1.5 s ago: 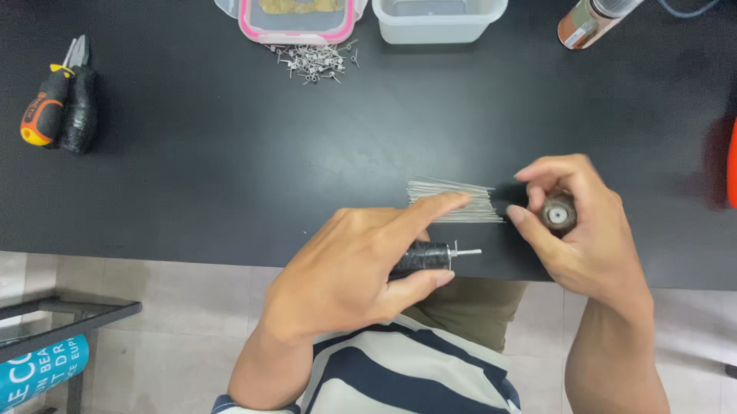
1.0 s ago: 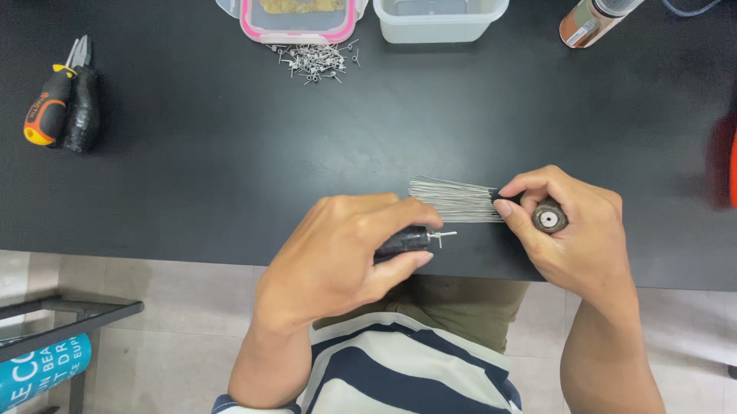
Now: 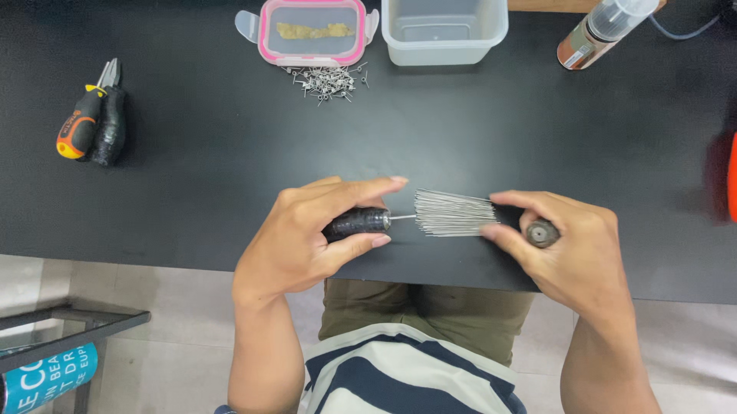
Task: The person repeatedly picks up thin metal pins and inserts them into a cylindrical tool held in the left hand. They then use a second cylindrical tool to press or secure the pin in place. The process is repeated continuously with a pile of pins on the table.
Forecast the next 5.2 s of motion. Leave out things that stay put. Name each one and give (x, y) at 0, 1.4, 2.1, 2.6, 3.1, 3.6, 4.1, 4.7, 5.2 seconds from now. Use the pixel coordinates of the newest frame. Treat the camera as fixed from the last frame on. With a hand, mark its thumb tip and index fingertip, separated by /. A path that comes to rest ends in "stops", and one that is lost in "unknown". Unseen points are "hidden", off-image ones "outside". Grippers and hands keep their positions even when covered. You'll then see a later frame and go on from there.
black cylindrical tool with metal rod: (358, 222) (416, 301) (422, 299) (433, 267) (437, 270) (464, 284) (459, 274) (464, 272) (458, 267)
gray-brown cylindrical tool with hole: (541, 232) (568, 262) (554, 245) (529, 268) (508, 270) (518, 275) (508, 259) (509, 257) (506, 251)
thin metal pin: hidden (472, 301) (479, 271) (478, 224) (473, 226) (493, 319) (480, 300) (474, 271) (477, 269)
left hand: (385, 236)/(397, 185) (439, 333)/(480, 289) (451, 321)/(477, 290) (471, 287)/(475, 244) (469, 285)/(473, 245) (473, 294)/(500, 242) (462, 286)/(481, 241) (457, 283)/(484, 246) (465, 281)/(464, 247)
right hand: (481, 229)/(492, 202) (504, 266)/(500, 265) (512, 287)/(515, 218) (506, 293)/(545, 260) (496, 287)/(531, 261) (558, 253)/(534, 295) (532, 305)/(503, 212) (549, 230)/(545, 278) (510, 314)/(508, 211)

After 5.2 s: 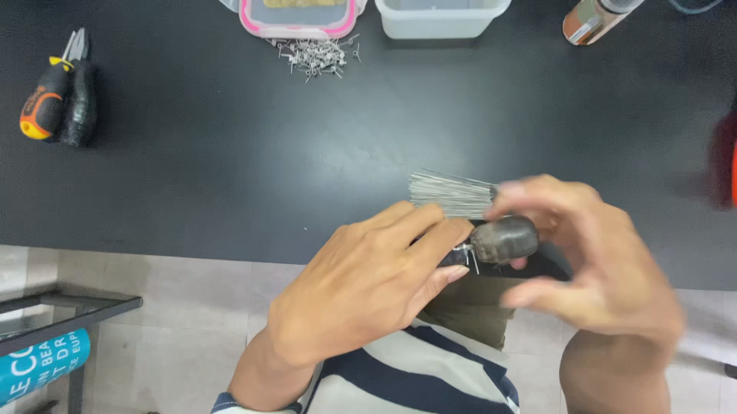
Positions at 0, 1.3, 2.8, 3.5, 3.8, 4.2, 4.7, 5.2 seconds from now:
black cylindrical tool with metal rod: (454, 256) (394, 237) (421, 291) (417, 295) (417, 294) (421, 284) (426, 249) (433, 257)
gray-brown cylindrical tool with hole: (504, 239) (547, 213) (589, 244) (577, 240) (578, 241) (567, 230) (524, 255) (506, 260)
thin metal pin: (473, 259) (430, 235) hidden hidden hidden hidden hidden hidden
thin metal pin: hidden hidden (481, 293) (476, 288) (476, 287) (480, 264) (474, 210) (466, 218)
left hand: (461, 271)/(461, 235) (417, 249)/(423, 223) (446, 324)/(491, 272) (442, 326)/(479, 288) (447, 326)/(478, 295) (453, 308)/(480, 280) (464, 274)/(470, 228) (468, 281)/(469, 236)
right hand: (507, 305)/(507, 198) (504, 194)/(510, 193) (519, 254)/(517, 252) (507, 249)/(510, 248) (506, 250)/(509, 249) (527, 262)/(535, 186) (505, 281)/(544, 245) (495, 279)/(533, 253)

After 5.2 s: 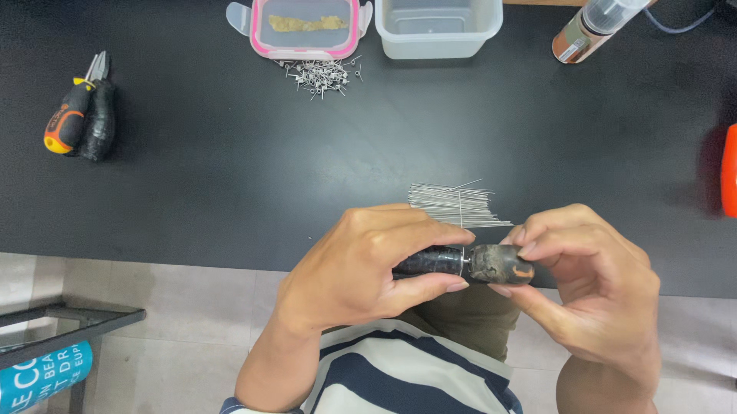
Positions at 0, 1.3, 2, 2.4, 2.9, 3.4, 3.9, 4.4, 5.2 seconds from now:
black cylindrical tool with metal rod: (431, 261) (453, 267) (449, 267) (435, 266) (412, 252) (351, 205) (331, 194) (378, 251) (411, 299)
gray-brown cylindrical tool with hole: (501, 265) (502, 256) (500, 259) (497, 259) (545, 214) (526, 216) (541, 221) (606, 227) (563, 245)
thin metal pin: (462, 224) (476, 289) (469, 270) (459, 265) (445, 251) hidden hidden hidden hidden
thin metal pin: hidden hidden hidden hidden hidden hidden hidden (493, 241) (471, 291)
left hand: (464, 284)/(465, 241) (461, 281)/(486, 207) (456, 280)/(454, 252) (457, 289)/(467, 203) (438, 263)/(439, 239) (375, 219)/(379, 191) (357, 203)/(356, 135) (407, 272)/(435, 233) (439, 328)/(470, 297)
right hand: (491, 284)/(527, 257) (494, 276)/(496, 241) (490, 289)/(485, 246) (489, 285)/(495, 239) (500, 201)/(503, 186) (471, 239)/(485, 172) (489, 203)/(487, 209) (532, 219)/(541, 221) (497, 255)/(499, 255)

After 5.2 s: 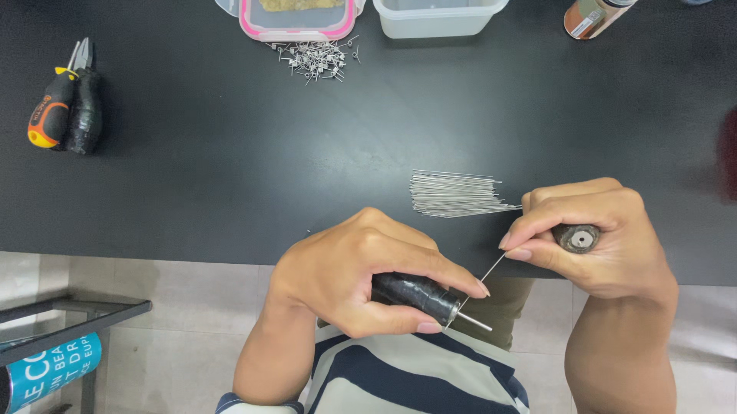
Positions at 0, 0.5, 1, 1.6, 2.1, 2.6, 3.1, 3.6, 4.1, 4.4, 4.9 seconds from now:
black cylindrical tool with metal rod: (415, 296) (414, 297) (419, 261) (427, 260) (449, 274) (448, 264) (455, 265) (449, 259) (445, 253) (423, 262) (400, 239)
gray-brown cylindrical tool with hole: (576, 237) (575, 237) (524, 255) (503, 260) (511, 272) (516, 261) (504, 250) (496, 247) (491, 244) (537, 246) (556, 205)
thin metal pin: (478, 285) (477, 285) (473, 217) (467, 216) (478, 272) (476, 276) (474, 281) (467, 252) (460, 249) (454, 259) (430, 235)
left hand: (444, 326)/(477, 294) (442, 326)/(473, 293) (461, 294)/(470, 233) (461, 277)/(468, 233) (469, 289)/(472, 255) (459, 273)/(493, 253) (462, 277)/(474, 232) (455, 276)/(489, 201) (442, 265)/(488, 181) (454, 292)/(460, 186) (426, 247)/(425, 228)
right hand: (505, 248)/(507, 247) (505, 245)/(508, 244) (533, 271)/(552, 246) (496, 276)/(522, 260) (519, 284)/(524, 254) (568, 235)/(513, 279) (508, 294)/(509, 234) (517, 245)/(493, 245) (518, 222)/(542, 255) (527, 268)/(554, 219) (510, 184)/(516, 179)

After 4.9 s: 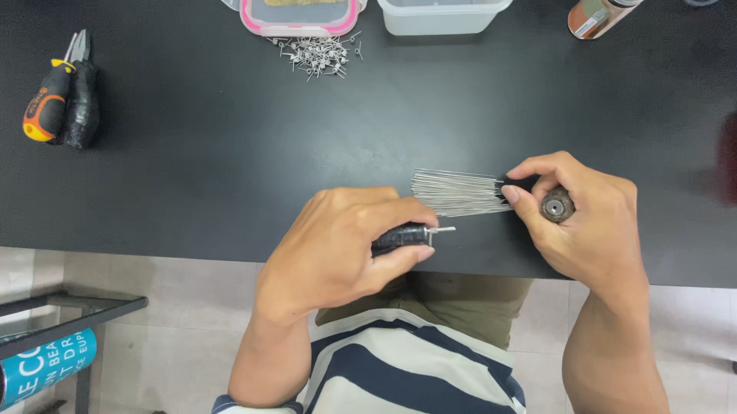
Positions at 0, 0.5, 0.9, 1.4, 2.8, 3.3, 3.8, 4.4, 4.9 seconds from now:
black cylindrical tool with metal rod: (401, 238) (315, 145) (321, 187) (388, 250) (419, 289) (417, 252) (421, 253) (434, 260) (462, 268)
gray-brown cylindrical tool with hole: (557, 206) (542, 213) (554, 211) (625, 227) (578, 248) (533, 247) (505, 252) (503, 261) (511, 259)
thin metal pin: (431, 235) (345, 125) hidden hidden hidden hidden hidden hidden hidden
thin metal pin: hidden hidden hidden (509, 242) (475, 288) (472, 216) (469, 213) (462, 218) (477, 259)
left hand: (426, 246)/(426, 227) (327, 163)/(333, 108) (352, 199)/(341, 112) (420, 275)/(446, 235) (449, 319)/(482, 286) (458, 282)/(468, 227) (460, 272)/(467, 229) (467, 284)/(466, 235) (457, 285)/(510, 192)
right hand: (511, 184)/(517, 179) (481, 222)/(499, 172) (496, 190)/(496, 192) (540, 217)/(548, 219) (507, 251)/(504, 252) (535, 261)/(559, 229) (503, 269)/(512, 264) (491, 283)/(523, 247) (548, 260)/(495, 248)

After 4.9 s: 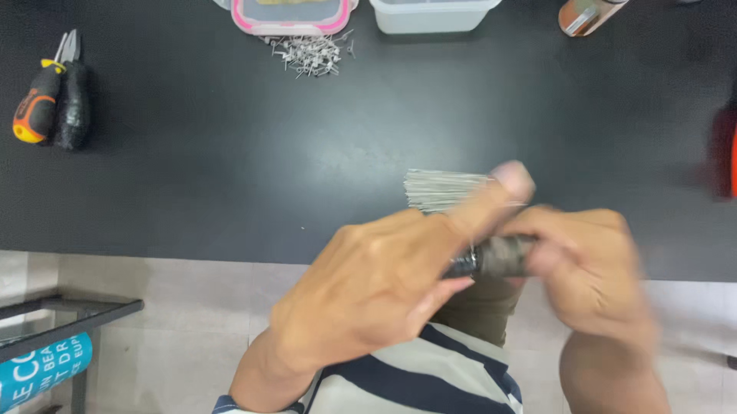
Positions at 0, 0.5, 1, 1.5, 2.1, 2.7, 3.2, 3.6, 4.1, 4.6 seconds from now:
black cylindrical tool with metal rod: (458, 265) (453, 253) (456, 255) (448, 253) (414, 249) (380, 224) (310, 178) (361, 207) (410, 290) (407, 289)
gray-brown cylindrical tool with hole: (507, 255) (500, 237) (509, 245) (502, 241) (570, 192) (551, 205) (544, 211) (568, 206) (577, 245) (568, 240)
thin metal pin: (473, 255) (464, 252) (478, 269) (462, 249) (446, 244) (418, 222) hidden hidden hidden hidden
left hand: (454, 281)/(505, 188) (451, 263)/(478, 222) (466, 268)/(470, 234) (453, 272)/(473, 195) (441, 271)/(456, 189) (403, 237)/(408, 211) (337, 189)/(314, 85) (395, 225)/(407, 181) (436, 323)/(478, 272) (436, 319)/(469, 287)
right hand: (544, 255)/(492, 245) (550, 217)/(490, 229) (501, 286)/(505, 234) (496, 269)/(484, 224) (527, 189)/(550, 170) (504, 184)/(509, 182) (489, 193)/(490, 193) (505, 186)/(505, 190) (506, 255)/(503, 253) (498, 250)/(498, 249)

